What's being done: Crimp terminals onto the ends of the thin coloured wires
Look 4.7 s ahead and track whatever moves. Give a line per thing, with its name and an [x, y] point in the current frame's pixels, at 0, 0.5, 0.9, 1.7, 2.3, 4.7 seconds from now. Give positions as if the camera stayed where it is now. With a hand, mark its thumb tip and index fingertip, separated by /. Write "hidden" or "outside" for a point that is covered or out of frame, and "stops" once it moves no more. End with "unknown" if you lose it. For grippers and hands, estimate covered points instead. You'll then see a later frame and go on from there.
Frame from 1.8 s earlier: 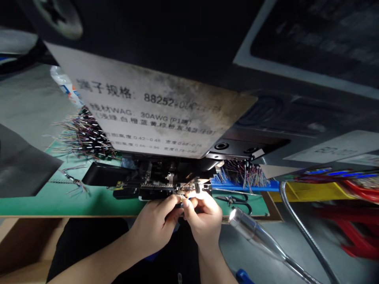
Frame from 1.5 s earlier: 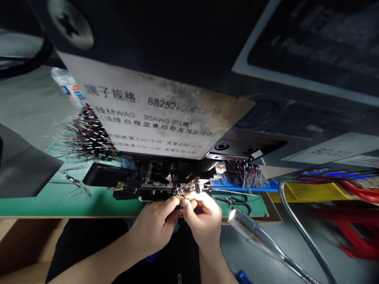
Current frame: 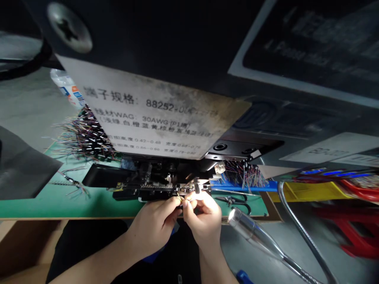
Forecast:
multicoloured wire harness with black sleeve: [75, 183] [75, 183] [75, 183] [75, 183] [75, 183] [49, 226]
left hand: [175, 209]/[181, 213] [176, 207]/[183, 207] [175, 208]/[183, 209] [177, 209]/[185, 208] [178, 210]/[185, 211] [68, 217]/[80, 211]
right hand: [185, 199]/[183, 200] [185, 198]/[183, 196] [185, 200]/[183, 197] [185, 200]/[185, 198] [187, 200]/[184, 197] [171, 261]/[170, 253]

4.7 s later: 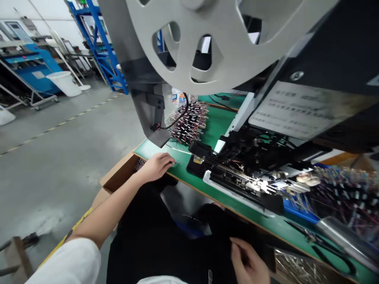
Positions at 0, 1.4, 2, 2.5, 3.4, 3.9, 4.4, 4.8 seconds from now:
multicoloured wire harness with black sleeve: [172, 163] [213, 250] [214, 248] [203, 236] [203, 235] [200, 229] [218, 221] [226, 222]
left hand: [173, 165]/[176, 166] [213, 227]/[207, 228] [211, 231]/[214, 238] [205, 218]/[202, 224] [207, 224]/[214, 227] [200, 218]/[200, 224] [207, 227]/[221, 222] [225, 227]/[225, 234]
right hand: [225, 240]/[224, 235] [211, 242]/[207, 239] [208, 241]/[206, 240] [200, 227]/[202, 230] [203, 228]/[203, 232] [201, 223]/[202, 226] [214, 218]/[216, 214] [221, 226]/[226, 225]

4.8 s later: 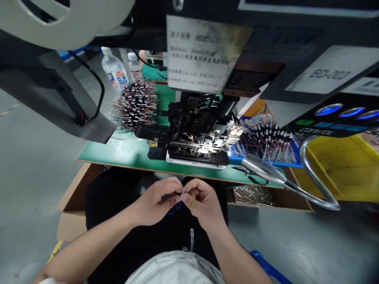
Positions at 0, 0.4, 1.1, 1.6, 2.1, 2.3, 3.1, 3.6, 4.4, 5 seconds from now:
multicoloured wire harness with black sleeve: [173, 194] [188, 190] [194, 178] [201, 163] [200, 159] [202, 158] stops
left hand: [183, 195]/[184, 201] [197, 193]/[197, 198] [202, 178]/[204, 183] [207, 162]/[208, 168] [203, 161]/[208, 163] [198, 161]/[208, 157] stops
right hand: [179, 196]/[185, 193] [198, 187]/[202, 190] [204, 168]/[207, 174] [208, 159]/[210, 162] [207, 154]/[208, 157] [206, 155]/[205, 152] [208, 153]/[208, 152] [208, 152]/[205, 149] [206, 153]/[205, 154] [209, 154]/[206, 154]

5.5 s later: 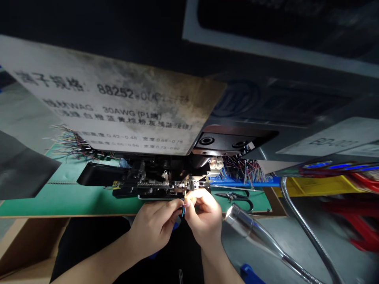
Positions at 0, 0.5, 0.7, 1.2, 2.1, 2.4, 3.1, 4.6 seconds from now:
left hand: [177, 210]/[189, 202] [175, 205]/[187, 199] [174, 204]/[185, 198] [175, 209]/[187, 201] [173, 206]/[182, 202] [171, 207]/[183, 201] [172, 206]/[182, 201] [174, 207]/[181, 206]
right hand: [185, 199]/[185, 200] [184, 197]/[179, 192] [183, 197]/[180, 192] [184, 199]/[184, 202] [183, 198]/[181, 196] [182, 200]/[181, 196] [182, 197]/[183, 201] [183, 201]/[178, 196]

